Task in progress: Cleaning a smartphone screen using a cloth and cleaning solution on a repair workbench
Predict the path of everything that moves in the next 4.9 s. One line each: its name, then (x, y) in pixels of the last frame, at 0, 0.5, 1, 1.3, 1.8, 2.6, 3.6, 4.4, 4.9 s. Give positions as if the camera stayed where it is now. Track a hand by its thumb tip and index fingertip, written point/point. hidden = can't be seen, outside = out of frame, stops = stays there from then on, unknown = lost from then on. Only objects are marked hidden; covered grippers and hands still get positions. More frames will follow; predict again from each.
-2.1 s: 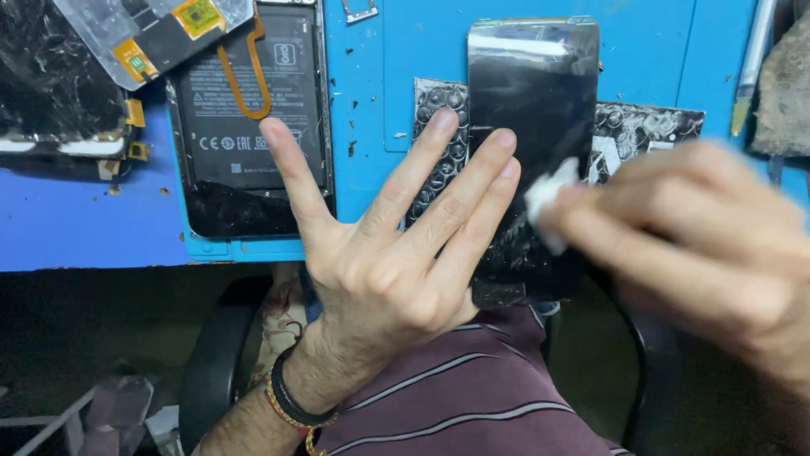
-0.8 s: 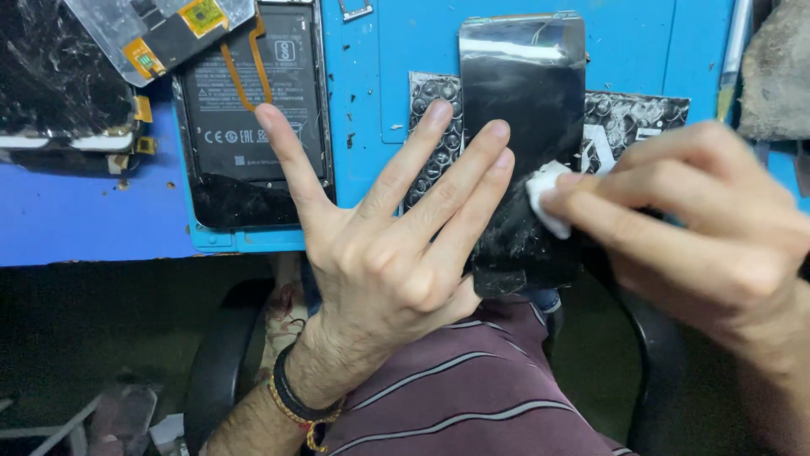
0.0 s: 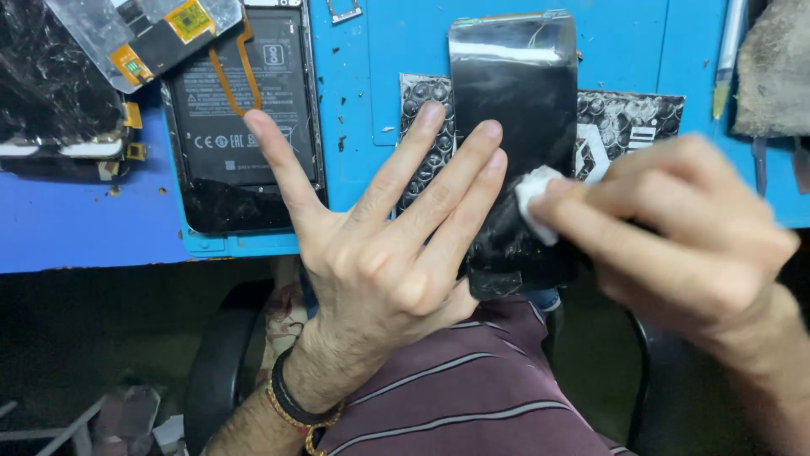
small crumpled white wipe: (537, 200) (535, 322) (680, 243) (631, 299) (586, 419) (625, 318) (717, 372) hidden hidden
left hand: (453, 195)/(507, 159) (460, 198)/(506, 160) (566, 377)/(533, 177) (657, 423)/(668, 285) outside/(577, 448) (612, 407)/(651, 362) (598, 356)/(677, 340) unknown
right hand: (553, 252)/(529, 211) (584, 366)/(545, 315) (710, 249)/(698, 225) (636, 275)/(635, 243) (582, 385)/(573, 364) (592, 313)/(627, 249) (671, 283)/(646, 228) (699, 125)/(664, 157) unknown

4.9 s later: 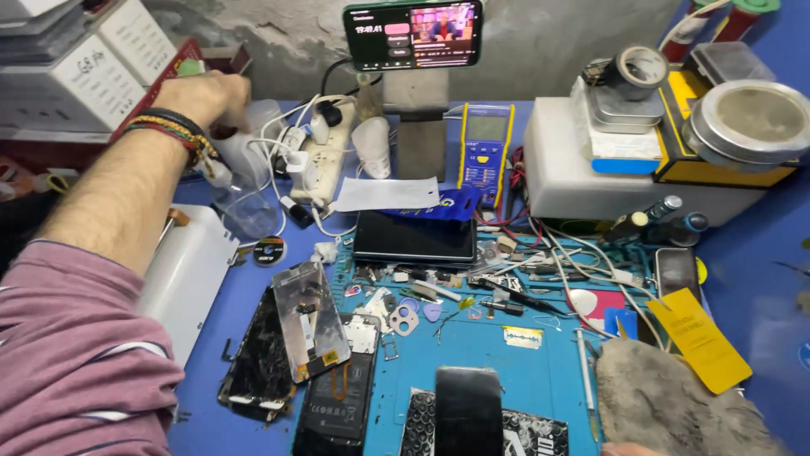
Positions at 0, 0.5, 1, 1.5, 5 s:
white tissue roll: (240, 155) (211, 260) outside outside (232, 163)

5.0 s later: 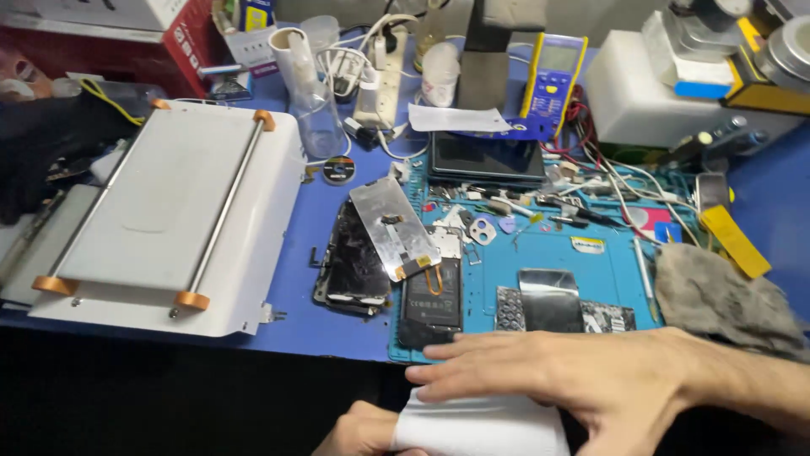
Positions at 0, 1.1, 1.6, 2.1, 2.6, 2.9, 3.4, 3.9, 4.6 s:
clear spray bottle: (316, 117) (316, 117) (316, 117) (315, 131) (369, 424) (390, 414) (310, 137) (305, 114) (330, 152)
folded white tissue sheet: (481, 428) (465, 336) (361, 351) (289, 336) (239, 351) (248, 365) (285, 374) (288, 363) (530, 417)
left hand: outside/(436, 450) (409, 416)/(351, 312) (351, 346)/(338, 334) (265, 365)/(265, 327) (206, 402)/(200, 335) (212, 414)/(214, 340) (244, 410)/(238, 349) (251, 377)/(264, 348) (526, 414)/(533, 387)
right hand: outside/(423, 391) (496, 326)/(503, 331) (301, 90)/(329, 33) (318, 50)/(337, 74) (339, 441)/(310, 378) (363, 425)/(389, 395) (316, 53)/(314, 33) (293, 57)/(289, 38) (534, 442)/(505, 380)

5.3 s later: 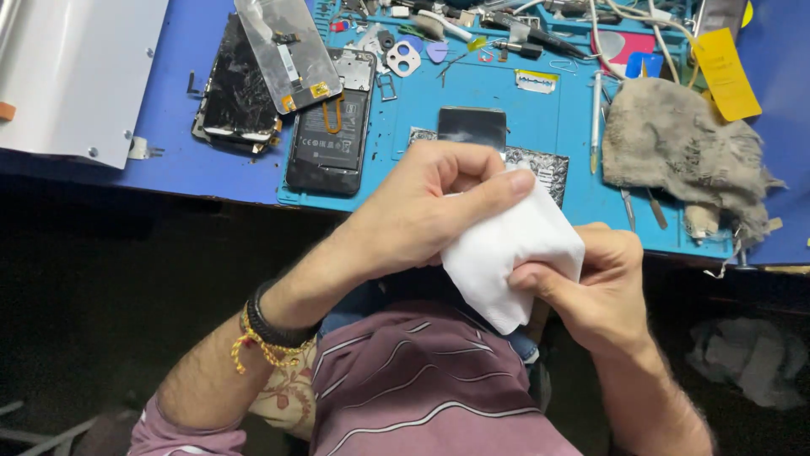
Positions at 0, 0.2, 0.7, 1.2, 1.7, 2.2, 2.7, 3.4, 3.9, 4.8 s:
folded white tissue sheet: (509, 251) (520, 278) (620, 239) (484, 182) (455, 177) (467, 160) (478, 162) (463, 203) (447, 193) (457, 197)
left hand: (529, 181)/(495, 221) (539, 245)/(557, 273) (436, 260)/(426, 244) (426, 191)/(432, 189) (423, 184)/(434, 192) (421, 181)/(428, 196) (434, 167)/(431, 156) (444, 165)/(435, 153) (414, 174)/(424, 134) (397, 167)/(421, 129)
right hand: (515, 275)/(525, 275) (516, 297)/(521, 281) (615, 214)/(603, 220) (488, 200)/(487, 203) (468, 197)/(453, 181) (488, 175)/(459, 161) (500, 171)/(471, 158) (477, 214)/(456, 196) (465, 207)/(444, 189) (477, 211)/(453, 190)

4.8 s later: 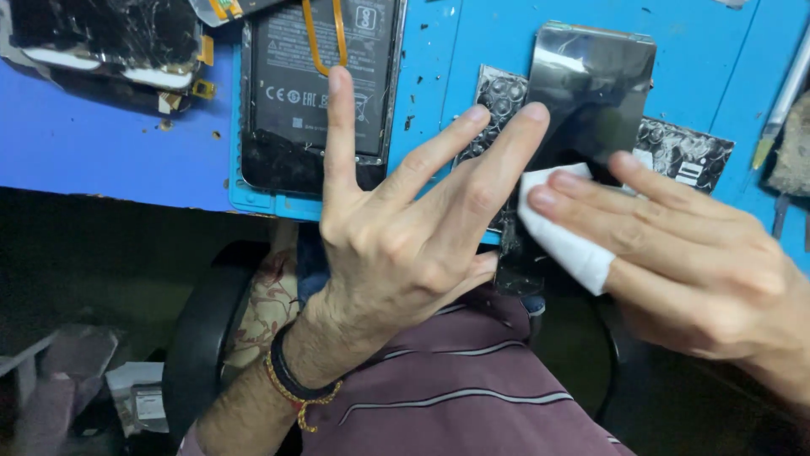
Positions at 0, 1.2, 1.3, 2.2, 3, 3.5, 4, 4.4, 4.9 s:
folded white tissue sheet: (562, 233) (549, 221) (558, 226) (550, 225) (550, 218) (552, 213) (548, 206) (564, 230) (560, 242)
left hand: (479, 200)/(535, 116) (462, 197)/(540, 110) (455, 195)/(541, 108) (448, 192)/(541, 115) (459, 183)/(541, 113) (447, 193)/(538, 115) (442, 181)/(539, 107) (465, 160)/(542, 108) (495, 154)/(543, 111)
right hand: (606, 278)/(550, 213) (577, 253)/(603, 251) (593, 274)/(607, 258) (583, 273)/(603, 260) (577, 253)/(587, 239) (576, 242)/(575, 226) (579, 234)/(592, 236) (589, 261)/(562, 231) (584, 286)/(557, 241)

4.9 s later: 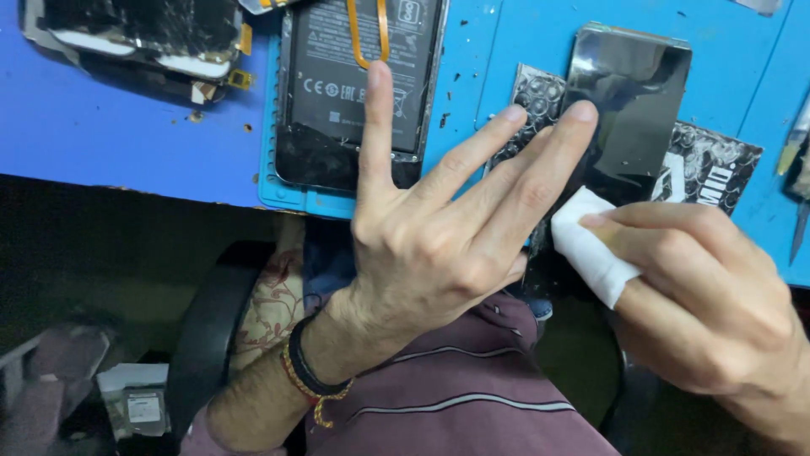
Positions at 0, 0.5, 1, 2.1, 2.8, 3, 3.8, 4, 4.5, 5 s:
folded white tissue sheet: (590, 246) (595, 241) (596, 236) (582, 202) (597, 218) (594, 234) (593, 222) (598, 240) (600, 225) (590, 222)
left hand: (535, 157)/(587, 114) (502, 160)/(587, 109) (490, 188)/(587, 115) (502, 202)/(585, 109) (485, 198)/(589, 113) (485, 186)/(582, 108) (493, 183)/(587, 114) (490, 168)/(582, 108) (477, 191)/(577, 107) (483, 202)/(580, 101)
right hand: (617, 291)/(585, 246) (616, 274)/(580, 231) (626, 274)/(589, 236) (615, 232)/(627, 248) (624, 257)/(608, 238) (626, 264)/(599, 246) (626, 245)/(582, 211) (624, 267)/(588, 233) (657, 288)/(626, 210) (628, 265)/(631, 238)

